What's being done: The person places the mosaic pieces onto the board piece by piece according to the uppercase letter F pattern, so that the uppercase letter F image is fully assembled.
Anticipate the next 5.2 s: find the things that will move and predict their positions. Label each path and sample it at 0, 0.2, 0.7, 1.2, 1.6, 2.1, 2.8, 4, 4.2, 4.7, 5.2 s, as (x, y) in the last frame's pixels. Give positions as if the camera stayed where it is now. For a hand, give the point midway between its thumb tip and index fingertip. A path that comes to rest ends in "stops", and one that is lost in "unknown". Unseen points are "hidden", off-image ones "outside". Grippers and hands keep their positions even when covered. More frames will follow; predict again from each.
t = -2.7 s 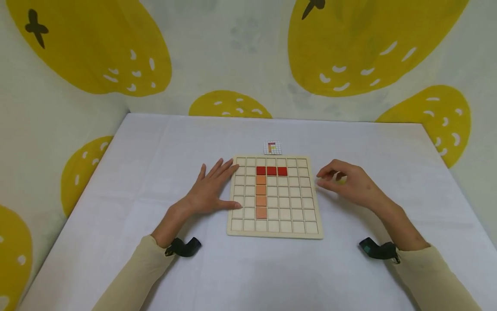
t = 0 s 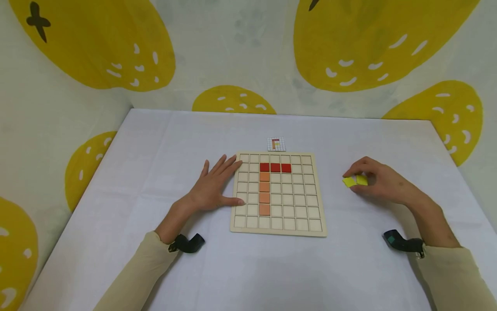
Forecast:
yellow square mosaic tile: (349, 181) (347, 180) (343, 174) (331, 169) (319, 170) (310, 171) (297, 177) (281, 186) (278, 186) stops
right hand: (353, 185) (352, 183) (350, 176) (338, 171) (325, 172) (316, 173) (302, 180) (285, 190) stops

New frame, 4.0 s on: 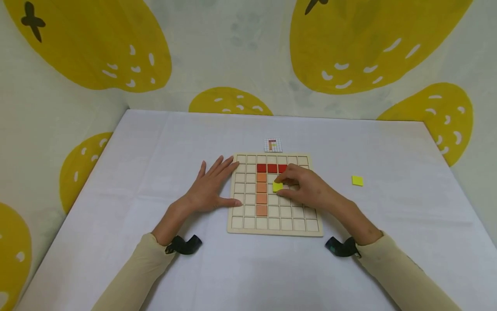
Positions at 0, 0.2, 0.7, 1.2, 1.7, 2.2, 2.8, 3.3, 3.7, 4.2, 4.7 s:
right hand: (282, 190) (279, 191) (277, 191) (280, 190) (293, 182) (309, 176) (328, 175) (343, 174) (351, 176) (361, 178) (365, 182)

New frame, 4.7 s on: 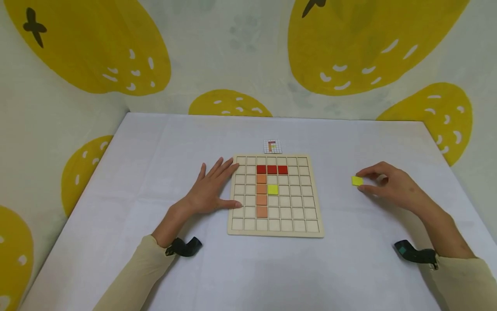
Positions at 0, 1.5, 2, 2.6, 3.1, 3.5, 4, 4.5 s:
yellow square mosaic tile: (357, 181) (342, 172) (327, 173) (315, 175) (304, 178) (297, 180) (289, 184) (284, 187)
right hand: (365, 183) (349, 175) (334, 176) (322, 178) (309, 181) (302, 183) (295, 187) (290, 191)

